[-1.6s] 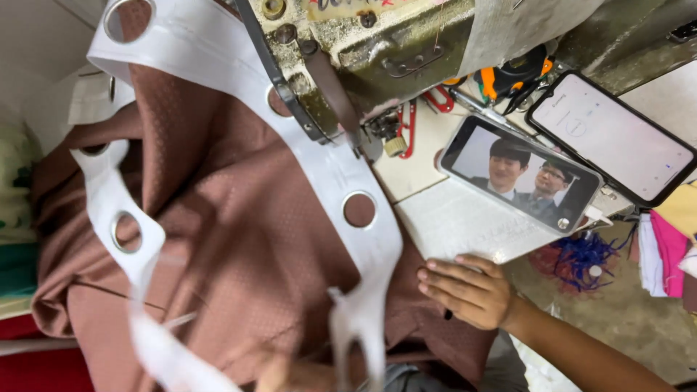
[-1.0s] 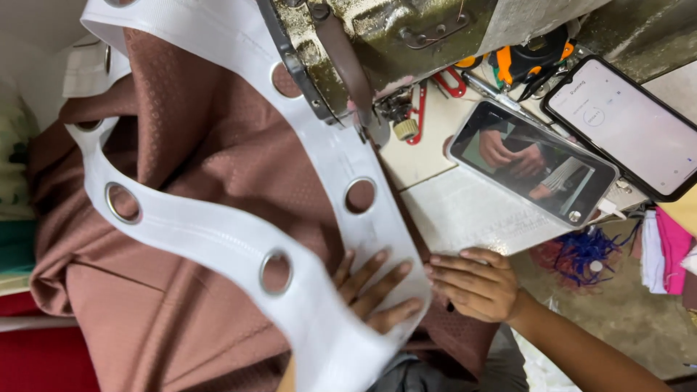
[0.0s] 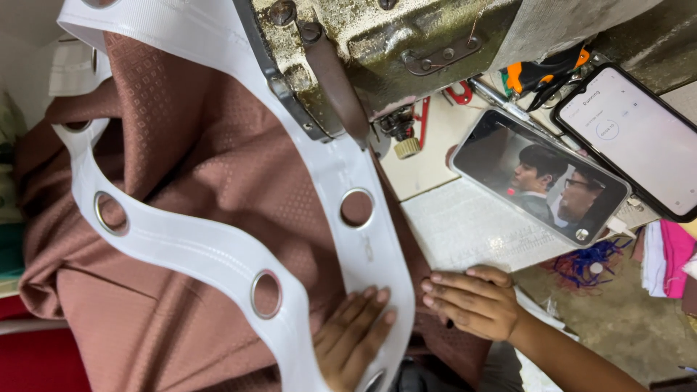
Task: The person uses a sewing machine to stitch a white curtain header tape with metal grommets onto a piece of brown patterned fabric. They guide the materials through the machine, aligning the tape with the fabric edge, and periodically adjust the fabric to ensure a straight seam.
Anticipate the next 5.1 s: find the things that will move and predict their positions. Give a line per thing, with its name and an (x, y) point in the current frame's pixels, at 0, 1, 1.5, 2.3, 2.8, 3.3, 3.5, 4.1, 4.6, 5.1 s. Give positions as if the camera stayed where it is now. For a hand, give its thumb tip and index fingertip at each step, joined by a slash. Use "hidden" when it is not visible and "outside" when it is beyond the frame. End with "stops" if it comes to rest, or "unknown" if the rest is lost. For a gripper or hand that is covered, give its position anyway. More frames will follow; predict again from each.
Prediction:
brown patterned curtain fabric: (229, 191) (229, 189) (228, 187) (223, 183) (218, 187) (217, 188) (217, 188) (204, 187) (196, 177) (189, 168)
white header tape with metal grommets: (372, 253) (384, 253) (387, 254) (394, 265) (386, 264) (386, 264) (386, 265) (374, 258) (366, 248) (357, 236)
left hand: (381, 343)/(394, 313) (422, 340)/(417, 305) (426, 338)/(418, 304) (370, 246)/(385, 216) (378, 241)/(390, 213) (371, 229)/(372, 194) (369, 225)/(372, 194) (358, 218)/(364, 188) (350, 209)/(358, 180) (343, 196)/(351, 162)
right hand: (444, 312)/(426, 297) (441, 311)/(439, 306) (444, 316)/(434, 308) (438, 317)/(431, 297) (438, 317)/(442, 313) (430, 304)/(432, 304) (427, 307)/(427, 307) (417, 310)/(416, 308) (415, 305)/(410, 298) (404, 290)/(399, 281)

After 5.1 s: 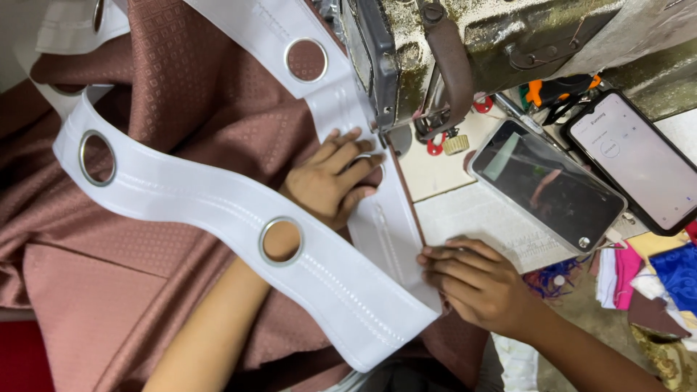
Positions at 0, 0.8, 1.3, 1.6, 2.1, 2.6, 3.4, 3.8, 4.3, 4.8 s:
brown patterned curtain fabric: (220, 147) (204, 119) (203, 104) (203, 98) (198, 82) (190, 67) (218, 107) (213, 243) (214, 264) (220, 262)
white header tape with metal grommets: (386, 231) (377, 202) (374, 188) (369, 181) (364, 166) (361, 154) (363, 174) (369, 176) stops
left hand: (376, 190)/(382, 157) (369, 163)/(368, 126) (364, 149)/(369, 117) (359, 142)/(367, 121) (352, 123)/(368, 112) (347, 113)/(359, 99) (331, 146)/(334, 116) (217, 342)/(164, 309) (177, 307)/(120, 239) (240, 338)/(244, 294)
right hand: (436, 286)/(425, 278) (424, 256)/(417, 251) (419, 241)/(410, 236) (419, 234)/(410, 228) (404, 213)/(403, 211) (399, 200)/(396, 195) (416, 205)/(408, 194) (467, 285)/(475, 230) (450, 333)/(455, 317) (453, 346)/(470, 313)

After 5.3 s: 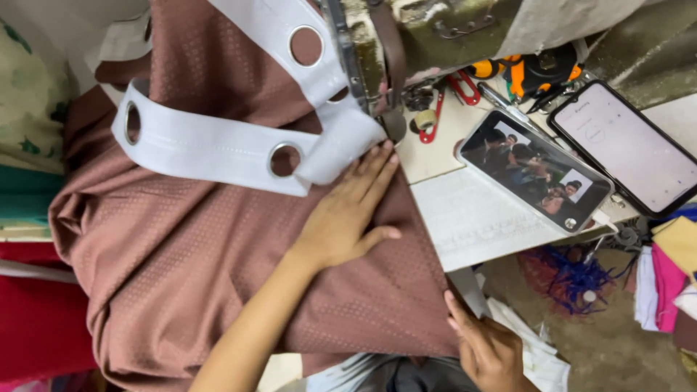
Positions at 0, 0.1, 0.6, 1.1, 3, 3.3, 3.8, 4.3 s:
brown patterned curtain fabric: (240, 218) (246, 216) (240, 214) (233, 218) (260, 197) (225, 215) (224, 220) (221, 228)
white header tape with metal grommets: (346, 142) (362, 160) (369, 161) (369, 161) hidden (370, 170) stops
left hand: (405, 236)/(397, 161) (403, 238)/(390, 187) (421, 346)/(448, 277) (414, 357)/(442, 291) unknown
right hand: (462, 324)/(452, 300) (458, 325)/(453, 301) (458, 325)/(453, 301) (441, 277)/(433, 267) (446, 281)/(431, 269) (444, 286)/(431, 273) (446, 290)/(442, 281) (449, 291)/(449, 279)

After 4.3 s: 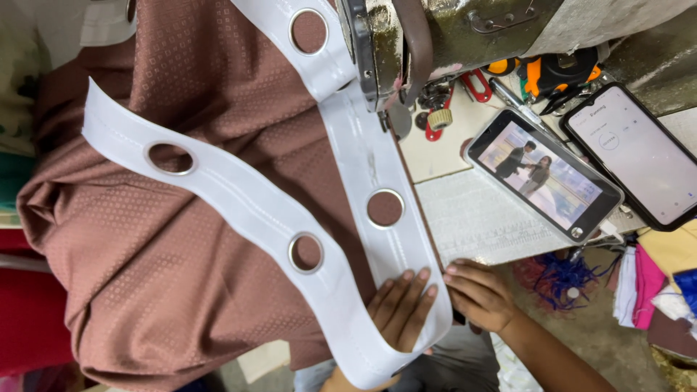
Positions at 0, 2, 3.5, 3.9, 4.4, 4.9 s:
brown patterned curtain fabric: (207, 226) (222, 203) (203, 150) (197, 144) (197, 132) (185, 147)
white header tape with metal grommets: (370, 166) (369, 162) (347, 115) (340, 104) (337, 88) (353, 162)
left hand: (433, 356)/(433, 288) outside/(412, 388) (368, 185)/(382, 163) (361, 168)/(367, 145) (357, 150)/(360, 130) (347, 137)/(351, 115)
right hand: (447, 296)/(447, 284) (442, 289)/(441, 287) (403, 248)/(396, 246) (402, 237)/(394, 229) (409, 218)/(390, 212) (401, 199)/(377, 194)

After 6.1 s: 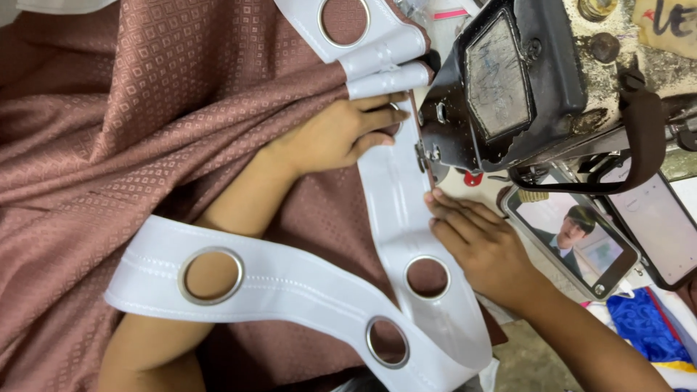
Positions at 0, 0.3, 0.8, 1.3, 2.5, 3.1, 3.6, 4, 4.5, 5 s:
brown patterned curtain fabric: (196, 136) (201, 133) (244, 196) (262, 286) (276, 268) (290, 256) (305, 237) (292, 244) (310, 254) (291, 293)
white header tape with metal grommets: (394, 196) (396, 194) (406, 202) (313, 210) (313, 210) (326, 135) (336, 133) (339, 139) (349, 141) (344, 226)
left hand: (399, 143)/(410, 121) (394, 136)/(400, 110) (335, 314)/(344, 289) (199, 324)/(126, 296) (299, 315)/(253, 288) (439, 215)/(456, 189) (448, 198)/(451, 189) (425, 217)/(437, 212) (445, 219)/(459, 188) (458, 282)/(505, 237)
right hand: (430, 228)/(427, 227) (435, 226)/(432, 221) (480, 311)/(473, 253) (490, 380)/(499, 328) outside (458, 379)/(458, 375) (470, 390)/outside outside outside outside

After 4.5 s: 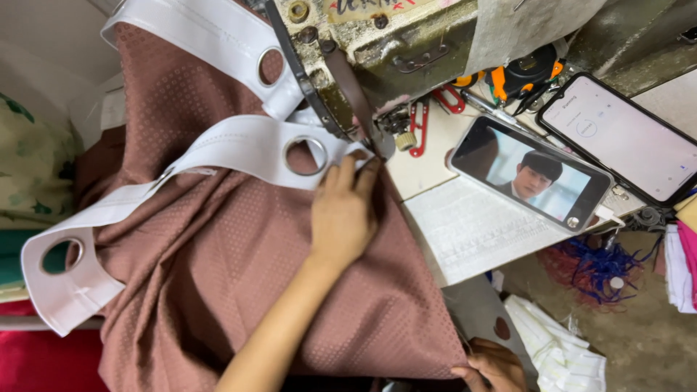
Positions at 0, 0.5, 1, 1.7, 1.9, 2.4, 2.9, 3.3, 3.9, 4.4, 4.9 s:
brown patterned curtain fabric: (261, 234) (257, 265) (257, 250) (256, 250) (237, 245) (254, 270) (256, 261) (250, 268) (255, 258) (245, 247) (245, 247)
white header tape with metal grommets: (265, 148) (278, 209) (261, 183) (279, 210) (279, 210) (279, 210) (279, 210) (279, 210) (256, 190) (250, 177) (250, 177)
left hand: (368, 189)/(373, 161) (395, 238)/(414, 190) (382, 225)/(381, 183) (398, 245)/(396, 193) (322, 232)/(297, 202) (389, 276)/(394, 243) (398, 209)/(399, 199) (344, 266)/(345, 271) (388, 179)/(378, 174) (374, 182)/(374, 184) (372, 195)/(374, 189)
right hand: (455, 366)/(454, 364) (451, 365)/(462, 364) (456, 366)/(465, 365) (472, 359)/(486, 364) (478, 360)/(489, 372) (489, 390)/(481, 370) (481, 384)/(480, 379) (475, 371)/(477, 374) (464, 376)/(466, 382) (430, 201)/(435, 182) (386, 191)/(379, 188)

